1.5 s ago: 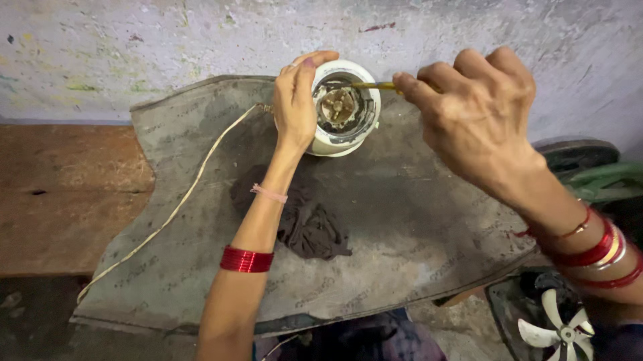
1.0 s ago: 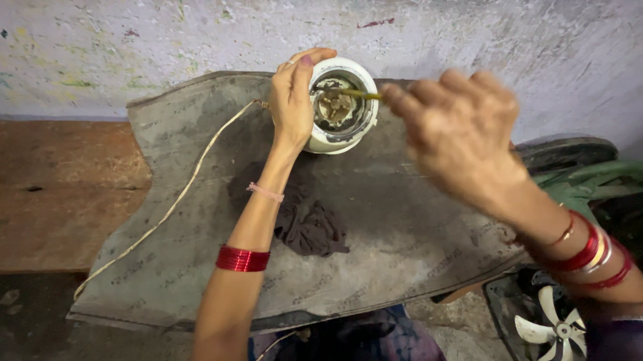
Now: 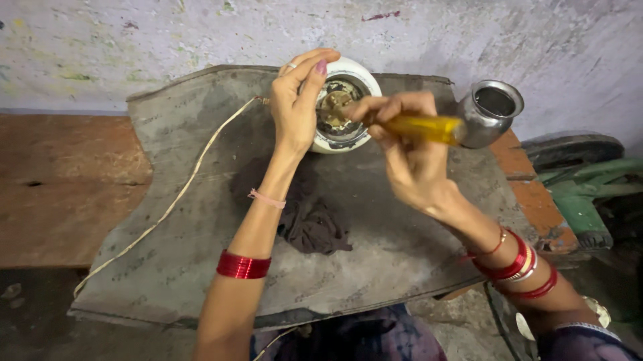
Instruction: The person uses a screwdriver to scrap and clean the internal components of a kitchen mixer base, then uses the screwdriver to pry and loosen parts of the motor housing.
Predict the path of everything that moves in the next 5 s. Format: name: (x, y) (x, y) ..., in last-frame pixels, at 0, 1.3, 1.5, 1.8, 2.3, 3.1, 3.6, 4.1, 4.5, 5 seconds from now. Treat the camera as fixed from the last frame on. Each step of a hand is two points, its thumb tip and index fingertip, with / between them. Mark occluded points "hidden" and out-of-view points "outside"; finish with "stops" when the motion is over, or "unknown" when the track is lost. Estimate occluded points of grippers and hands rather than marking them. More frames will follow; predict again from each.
white mixer base: (340, 105) (340, 104) (339, 104) (338, 103) (327, 102) stops
yellow-handled screwdriver: (397, 123) (397, 166) (393, 153) (405, 122) (428, 127) (416, 201) (431, 218) (408, 208) (411, 193) (417, 225)
left hand: (324, 64)/(335, 57) (317, 63)/(335, 61) (317, 62)/(334, 60) (321, 66)/(335, 61) (332, 74)/(343, 67) (348, 95)/(359, 88) (346, 98)/(359, 91) (365, 106)/(357, 90) stops
right hand: (375, 126)/(386, 113) (371, 155)/(388, 148) (379, 145)/(391, 138) (390, 125)/(405, 112) (413, 126)/(416, 117) (392, 189)/(411, 187) (412, 198)/(413, 207) (388, 200)/(406, 201) (394, 183)/(406, 186) (391, 211)/(404, 205)

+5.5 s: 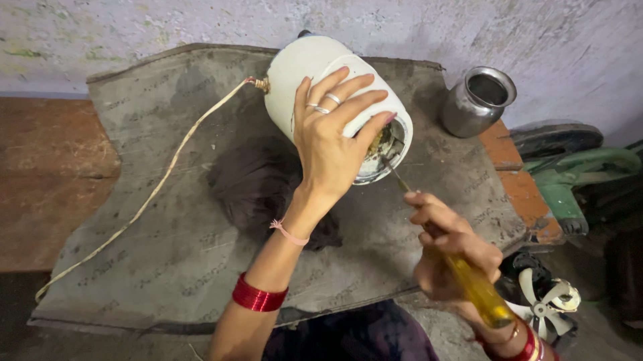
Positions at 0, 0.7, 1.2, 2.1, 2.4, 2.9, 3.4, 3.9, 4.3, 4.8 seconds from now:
white mixer base: (339, 107) (339, 108) (336, 107) (337, 109) (341, 106) (351, 102) (353, 105) (367, 107) stops
yellow-handled screwdriver: (447, 251) (502, 179) (508, 190) (451, 224) (464, 208) (464, 192) (444, 197) (446, 212) (438, 209) (452, 226)
left hand: (387, 117)/(381, 99) (391, 121)/(385, 104) (390, 113)/(383, 97) (387, 98)/(380, 83) (384, 93)/(383, 85) (359, 93)/(366, 82) (337, 99)/(353, 87) (340, 99)/(358, 88) (340, 98)/(357, 87) (339, 104)/(355, 91)
right hand: (430, 228)/(451, 235) (480, 168)/(502, 161) (484, 177)/(503, 175) (432, 204)/(453, 207) (443, 191)/(464, 192) (440, 182)/(464, 176) (419, 191)/(442, 183) (426, 212)/(446, 203) (421, 208)/(445, 203) (426, 208)/(450, 205)

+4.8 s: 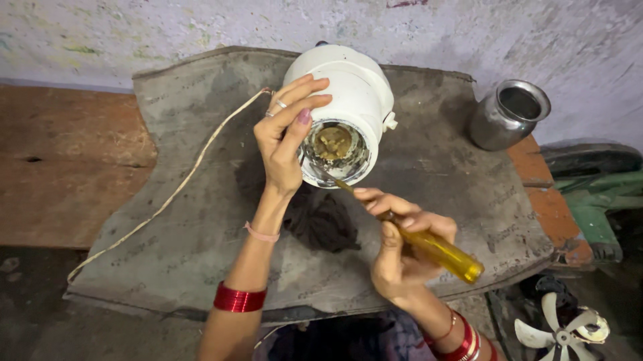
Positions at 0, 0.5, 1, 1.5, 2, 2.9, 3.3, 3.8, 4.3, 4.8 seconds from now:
white mixer base: (338, 113) (338, 112) (339, 114) (339, 111) (337, 116) (328, 116) (326, 118) (325, 117) (327, 133) (358, 95)
yellow-handled screwdriver: (407, 231) (396, 216) (399, 236) (393, 216) (399, 234) (410, 231) (401, 230) (535, 206) (389, 174) (434, 141)
left hand: (308, 110)/(328, 98) (307, 110)/(326, 98) (308, 111)/(328, 100) (308, 111)/(328, 100) (314, 117)/(333, 104) (323, 119)/(343, 111) (326, 121)/(344, 113) (322, 115)/(341, 106) (274, 113)/(293, 107) (327, 142)/(261, 22)
right hand: (384, 211)/(407, 210) (381, 210)/(400, 209) (382, 217)/(400, 218) (373, 215)/(394, 214) (374, 216)/(394, 215) (383, 216)/(400, 214) (378, 222)/(399, 218) (511, 180)/(538, 178) (385, 126)/(377, 160) (402, 125)/(397, 88)

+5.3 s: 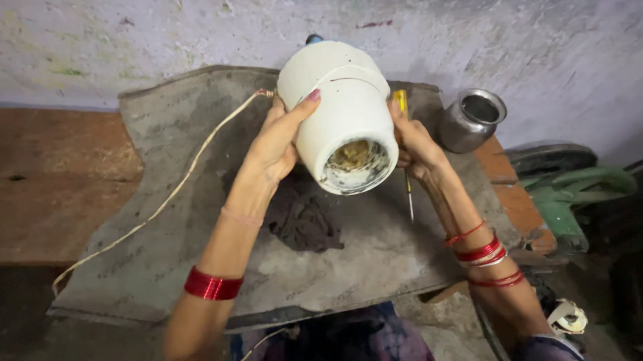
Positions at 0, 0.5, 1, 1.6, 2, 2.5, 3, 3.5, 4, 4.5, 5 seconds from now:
white mixer base: (338, 115) (339, 114) (334, 98) (338, 103) (338, 102) (336, 104) (333, 108) (334, 108) (333, 103) (337, 99) (339, 99)
yellow-handled screwdriver: (405, 150) (400, 156) (529, 139) (453, 150) (455, 119) (465, 116) (464, 122) (423, 158) (425, 153) (393, 168) (406, 141)
left hand: (313, 99)/(309, 79) (338, 95)/(339, 72) (320, 59)/(331, 48) (329, 84)/(339, 68) (326, 92)/(341, 74) (328, 96)/(342, 79) (328, 110)/(344, 91) (324, 107)/(340, 88) (328, 93)/(342, 78) (327, 77)/(340, 64) (325, 77)/(339, 63)
right hand: (397, 104)/(400, 140) (388, 111)/(388, 136) (569, 131)/(536, 122) (451, 135)/(446, 129) (444, 100)/(442, 98) (446, 103)/(445, 102) (441, 103)/(439, 102) (405, 145)/(408, 131) (396, 132)/(400, 126) (372, 147)/(374, 133) (378, 132)/(377, 121)

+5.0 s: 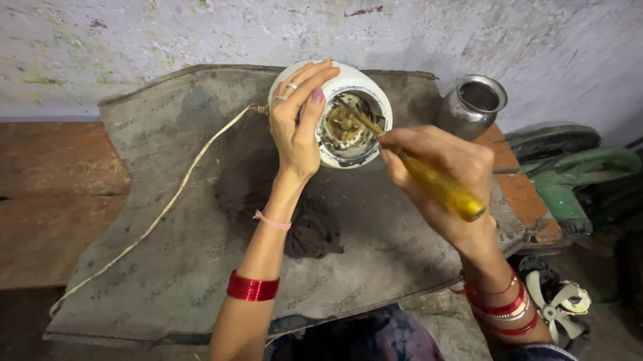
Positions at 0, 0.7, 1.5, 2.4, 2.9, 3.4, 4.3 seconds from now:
white mixer base: (335, 113) (335, 114) (335, 120) (332, 125) (331, 130) (331, 130) (332, 119)
yellow-handled screwdriver: (410, 162) (410, 187) (435, 200) (446, 175) (451, 156) (469, 160) (456, 164)
left hand: (319, 91)/(333, 74) (323, 88)/(333, 71) (336, 107)/(342, 89) (329, 121)/(339, 103) (336, 140)/(347, 119) (344, 140)/(357, 122) (349, 102)/(361, 89)
right hand: (379, 152)/(378, 141) (392, 180)/(395, 166) (408, 171)/(411, 168) (418, 157)/(420, 144) (418, 148)/(408, 144) (437, 144)/(428, 140) (429, 136)/(425, 135)

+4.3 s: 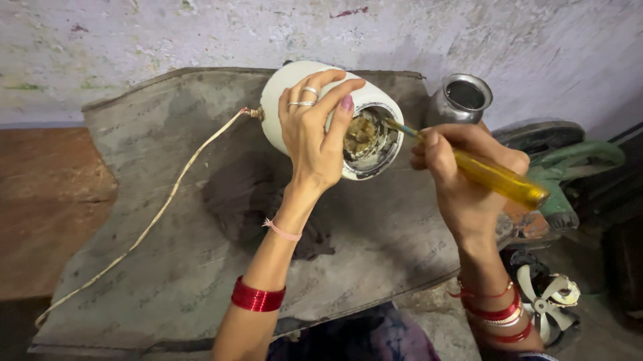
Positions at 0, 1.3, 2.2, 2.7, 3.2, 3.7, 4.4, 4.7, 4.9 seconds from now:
yellow-handled screwdriver: (460, 160) (432, 178) (371, 226) (413, 196) (454, 199) (411, 228) (411, 243) (402, 245) (413, 229)
left hand: (349, 100)/(361, 86) (329, 103)/(343, 87) (336, 106)/(348, 87) (354, 107)/(348, 87) (339, 125)/(352, 104) (335, 127)/(348, 106) (330, 119)/(343, 99) stops
right hand: (433, 132)/(427, 131) (396, 152)/(395, 140) (356, 201)/(356, 189) (394, 177)/(399, 162) (424, 182)/(413, 180) (393, 214)/(392, 207) (392, 222)/(389, 216) (386, 226)/(384, 217) (391, 219)/(387, 207)

